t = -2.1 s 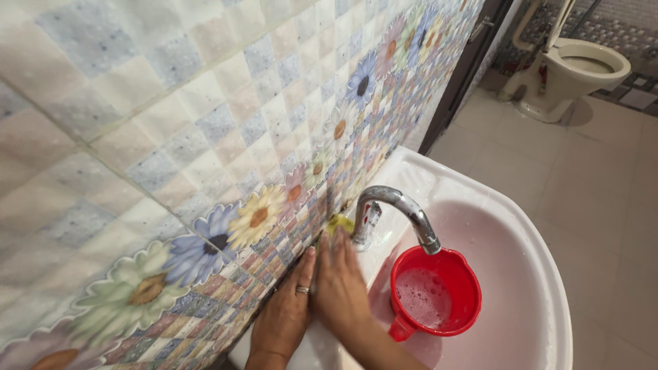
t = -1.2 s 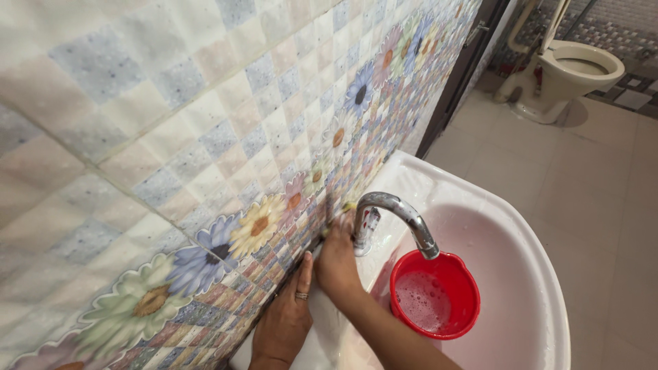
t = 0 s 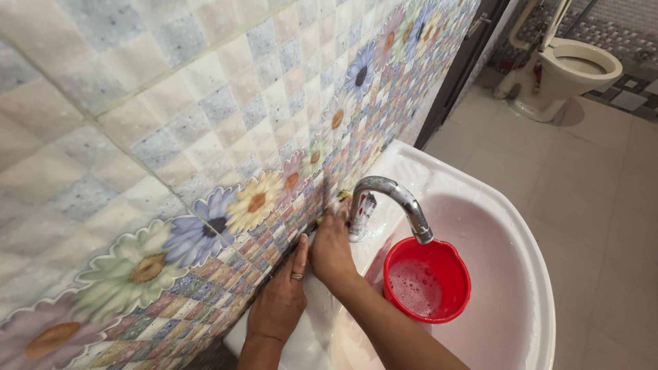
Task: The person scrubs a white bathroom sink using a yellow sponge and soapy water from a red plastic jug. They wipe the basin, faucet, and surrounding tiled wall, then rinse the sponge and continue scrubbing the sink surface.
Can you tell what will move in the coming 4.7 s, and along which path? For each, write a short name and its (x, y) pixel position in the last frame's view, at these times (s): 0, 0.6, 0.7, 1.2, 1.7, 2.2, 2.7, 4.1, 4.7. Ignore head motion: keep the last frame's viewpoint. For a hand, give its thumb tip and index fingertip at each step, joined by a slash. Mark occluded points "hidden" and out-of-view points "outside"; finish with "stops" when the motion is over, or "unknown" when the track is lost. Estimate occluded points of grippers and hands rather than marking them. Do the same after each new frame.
yellow and green sponge: (339, 201) (333, 214) (333, 216) (333, 217) (334, 214) (336, 207) (338, 210) (305, 232) (255, 303)
left hand: (291, 276)/(300, 238) (294, 276)/(301, 239) (296, 277)/(299, 239) (295, 279)/(300, 238) (293, 280)/(302, 238) (291, 280)/(302, 239) (293, 281)/(304, 240) (274, 362)/outside (265, 339)/(235, 351)
right hand: (312, 235)/(333, 208) (315, 249)/(328, 216) (315, 250)/(326, 219) (315, 253)/(319, 221) (318, 248)/(328, 216) (316, 242)/(328, 211) (331, 252)/(331, 215) (323, 261)/(303, 239) (305, 311)/(250, 318)

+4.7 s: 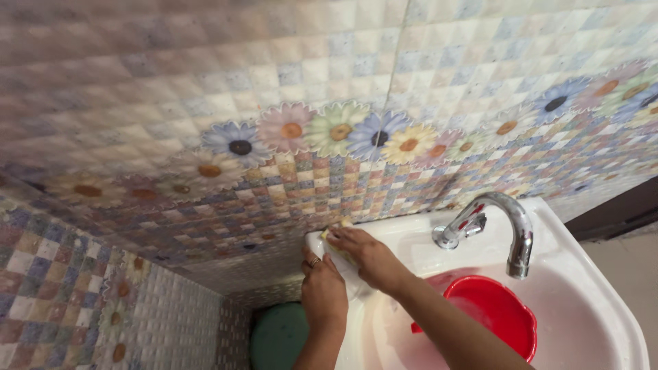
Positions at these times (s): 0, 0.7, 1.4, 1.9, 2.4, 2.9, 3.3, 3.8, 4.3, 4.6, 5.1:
yellow and green sponge: (337, 229) (320, 243) (308, 262) (311, 295) (411, 242) (401, 236) (369, 238) (372, 237) (392, 241) (401, 233) (390, 243)
left hand: (328, 257)/(305, 250) (336, 290)/(322, 299) (304, 311)/(325, 295) (282, 276)/(309, 273) (337, 281)/(310, 272) (331, 255)/(306, 248) stops
right hand: (364, 263)/(329, 235) (339, 283)/(307, 256) (327, 296)/(308, 285) (322, 334)/(316, 325) (389, 257)/(402, 233) (398, 264)/(397, 240) (370, 269)/(373, 242) (381, 280)/(374, 243) (393, 278)/(387, 244) (404, 264)/(407, 231) (395, 277)/(395, 241)

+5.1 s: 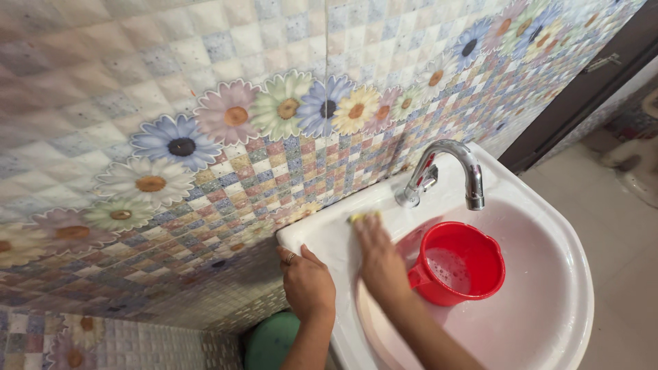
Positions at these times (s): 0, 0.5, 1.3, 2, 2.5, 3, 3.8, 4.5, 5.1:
yellow and green sponge: (362, 220) (348, 225) (329, 254) (376, 357) (335, 255) (440, 339) (421, 302) (381, 295) (440, 318)
left hand: (303, 246)/(278, 249) (303, 245)/(278, 246) (326, 287)/(299, 281) (293, 356)/(312, 340) (280, 352)/(298, 339) (374, 325)/(324, 289) (367, 305)/(326, 270) (365, 301)/(325, 270) (368, 305)/(327, 273)
right hand: (375, 250)/(366, 216) (371, 257)/(349, 226) (345, 279)/(323, 256) outside/(370, 351) (310, 304)/(323, 247) (444, 345)/(431, 329) (407, 321)/(397, 298) (394, 321)/(379, 290) (440, 338)/(448, 338)

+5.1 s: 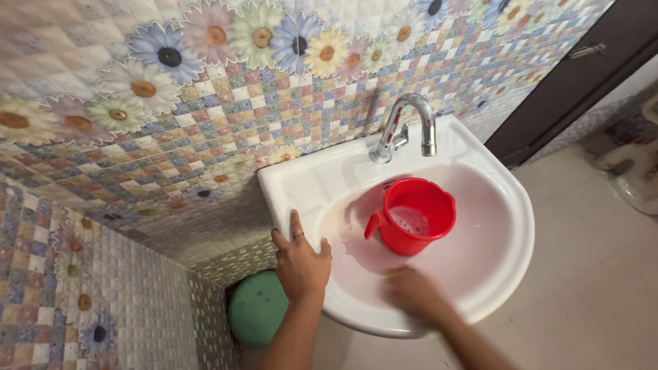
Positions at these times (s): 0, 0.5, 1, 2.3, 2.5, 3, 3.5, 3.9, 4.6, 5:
yellow and green sponge: (391, 263) (438, 283) (396, 302) (380, 296) (394, 270) (430, 205) (412, 187) (396, 169) (357, 199) (338, 242)
red plastic jug: (415, 216) (415, 216) (415, 216) (415, 216) (415, 216) (408, 220) (423, 219) (354, 184) (306, 157) (306, 157)
left hand: (324, 242)/(291, 212) (322, 243)/(289, 213) (320, 243)/(288, 214) (321, 239)/(306, 214) (331, 233)/(324, 219) (391, 225)/(381, 221) (398, 212)/(390, 205) (323, 180)/(315, 173) (252, 181)/(264, 180) (305, 233)/(268, 232)
right hand: (393, 286)/(401, 288) (419, 291)/(431, 289) (403, 299)/(398, 292) (389, 298)/(383, 292) (458, 260)/(467, 267) (442, 200)/(434, 196) (388, 244)/(384, 242) (400, 165)/(381, 163) (357, 187)/(354, 193) (352, 253)/(340, 233)

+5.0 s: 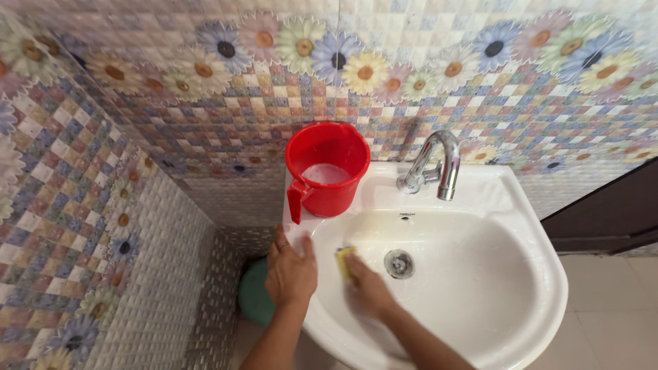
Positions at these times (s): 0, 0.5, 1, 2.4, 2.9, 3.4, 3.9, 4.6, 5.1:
yellow and green sponge: (347, 263) (342, 247) (408, 226) (333, 239) (336, 281) (342, 290) (334, 273) (376, 291) (372, 294)
left hand: (305, 240)/(276, 227) (322, 253)/(278, 229) (323, 247)/(277, 231) (321, 234)/(273, 227) stops
right hand: (356, 279)/(351, 255) (341, 249)/(350, 242) (408, 226)/(422, 223) (335, 240)/(341, 229) (344, 283)/(337, 270) (358, 300)/(348, 292) (347, 287)/(340, 275) (385, 299)/(369, 290) (381, 296)/(363, 290)

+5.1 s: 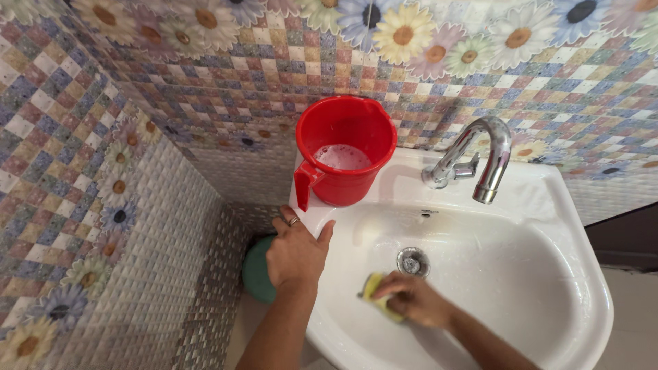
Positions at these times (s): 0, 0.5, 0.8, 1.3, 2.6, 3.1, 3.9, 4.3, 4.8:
yellow and green sponge: (381, 295) (393, 298) (343, 269) hidden hidden hidden hidden hidden (445, 316)
left hand: (332, 225)/(279, 211) (333, 224)/(280, 211) (333, 225)/(280, 209) (334, 228)/(284, 210) (319, 334)/(322, 292) (295, 347)/(323, 303) (303, 351)/(315, 300) (335, 322)/(319, 300) (326, 265)/(310, 214)
right hand: (390, 298)/(371, 289) (398, 309)/(378, 296) (355, 283)/(345, 265) (444, 328)/(448, 315) (394, 347)/(391, 341) (343, 327)/(350, 329) (361, 350)/(367, 337) (402, 348)/(403, 347) (441, 338)/(443, 318)

